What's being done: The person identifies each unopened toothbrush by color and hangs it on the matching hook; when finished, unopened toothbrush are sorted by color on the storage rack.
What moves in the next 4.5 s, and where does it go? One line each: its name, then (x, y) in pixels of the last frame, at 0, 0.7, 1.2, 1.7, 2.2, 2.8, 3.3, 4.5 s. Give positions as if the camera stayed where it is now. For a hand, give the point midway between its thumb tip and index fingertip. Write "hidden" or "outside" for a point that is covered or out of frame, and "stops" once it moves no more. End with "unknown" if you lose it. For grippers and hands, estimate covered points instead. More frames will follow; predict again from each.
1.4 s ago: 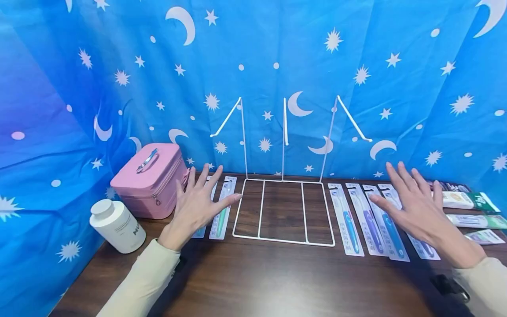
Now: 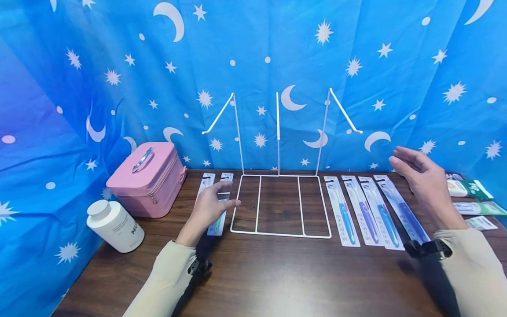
packaged purple toothbrush: (402, 212) (402, 212) (402, 212) (400, 212) (398, 210) (400, 200) (395, 177) (368, 179)
left hand: (240, 191) (239, 202) (239, 206) stops
right hand: (399, 155) (394, 168) (395, 178) (393, 184) (395, 188) (402, 173) (406, 149) (383, 150)

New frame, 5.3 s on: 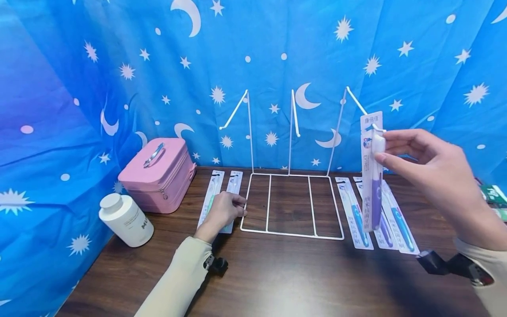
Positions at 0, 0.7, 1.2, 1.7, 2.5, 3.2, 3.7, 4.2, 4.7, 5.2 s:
packaged purple toothbrush: (372, 173) (353, 144) (345, 133) (342, 127) (344, 123) stops
packaged blue toothbrush: (397, 218) (397, 218) (397, 218) (397, 218) (397, 218) (397, 218) (396, 215) (403, 210) (413, 191) (410, 174)
right hand: (382, 149) (364, 124) (358, 116) (358, 114) (387, 154) (392, 185) (393, 191) (403, 179) (420, 157) (434, 140)

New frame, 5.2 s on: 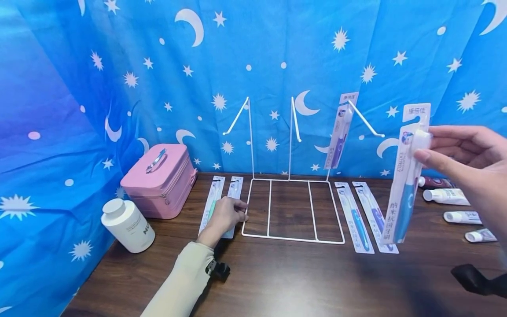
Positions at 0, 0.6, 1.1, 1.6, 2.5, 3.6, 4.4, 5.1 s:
packaged blue toothbrush: (406, 174) (333, 191) (312, 187) (305, 184) (295, 151) (292, 138) stops
right hand: (428, 144) (342, 160) (318, 159) (309, 157) (302, 133) (305, 135) (355, 170) (372, 191)

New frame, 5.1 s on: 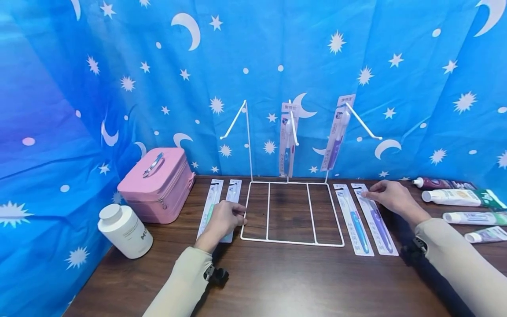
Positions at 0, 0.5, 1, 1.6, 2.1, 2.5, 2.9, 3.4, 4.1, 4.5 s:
packaged purple toothbrush: (375, 218) (377, 218) (377, 207) (386, 190) (393, 177) (384, 180) (345, 188) (318, 189) (341, 184) (374, 182)
right hand: (370, 192) (373, 194) (379, 177) (395, 166) (409, 154) (402, 155) (357, 166) (330, 165) (353, 161) (388, 160)

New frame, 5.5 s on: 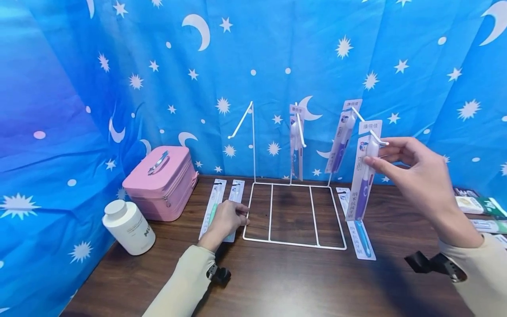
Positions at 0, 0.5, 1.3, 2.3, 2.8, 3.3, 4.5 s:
packaged purple toothbrush: (364, 172) (354, 149) (355, 137) stops
packaged blue toothbrush: (358, 228) (358, 228) (358, 228) (358, 228) (360, 218) (372, 213) (403, 180)
right hand: (377, 152) (365, 136) (365, 144) (352, 195) (359, 194) (369, 182) (409, 154)

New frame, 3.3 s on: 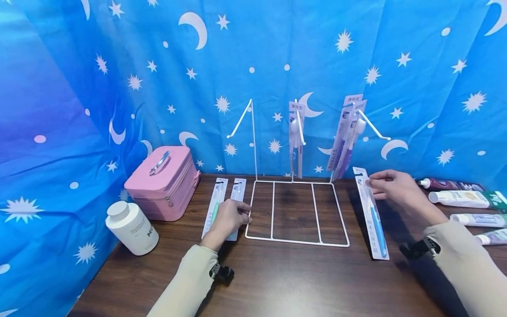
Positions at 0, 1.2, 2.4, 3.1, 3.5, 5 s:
packaged blue toothbrush: (372, 213) (398, 182) (316, 187) (303, 173) (298, 157) (297, 148)
right hand: (371, 179) (411, 151) (324, 158) (310, 146) (307, 138) (339, 185)

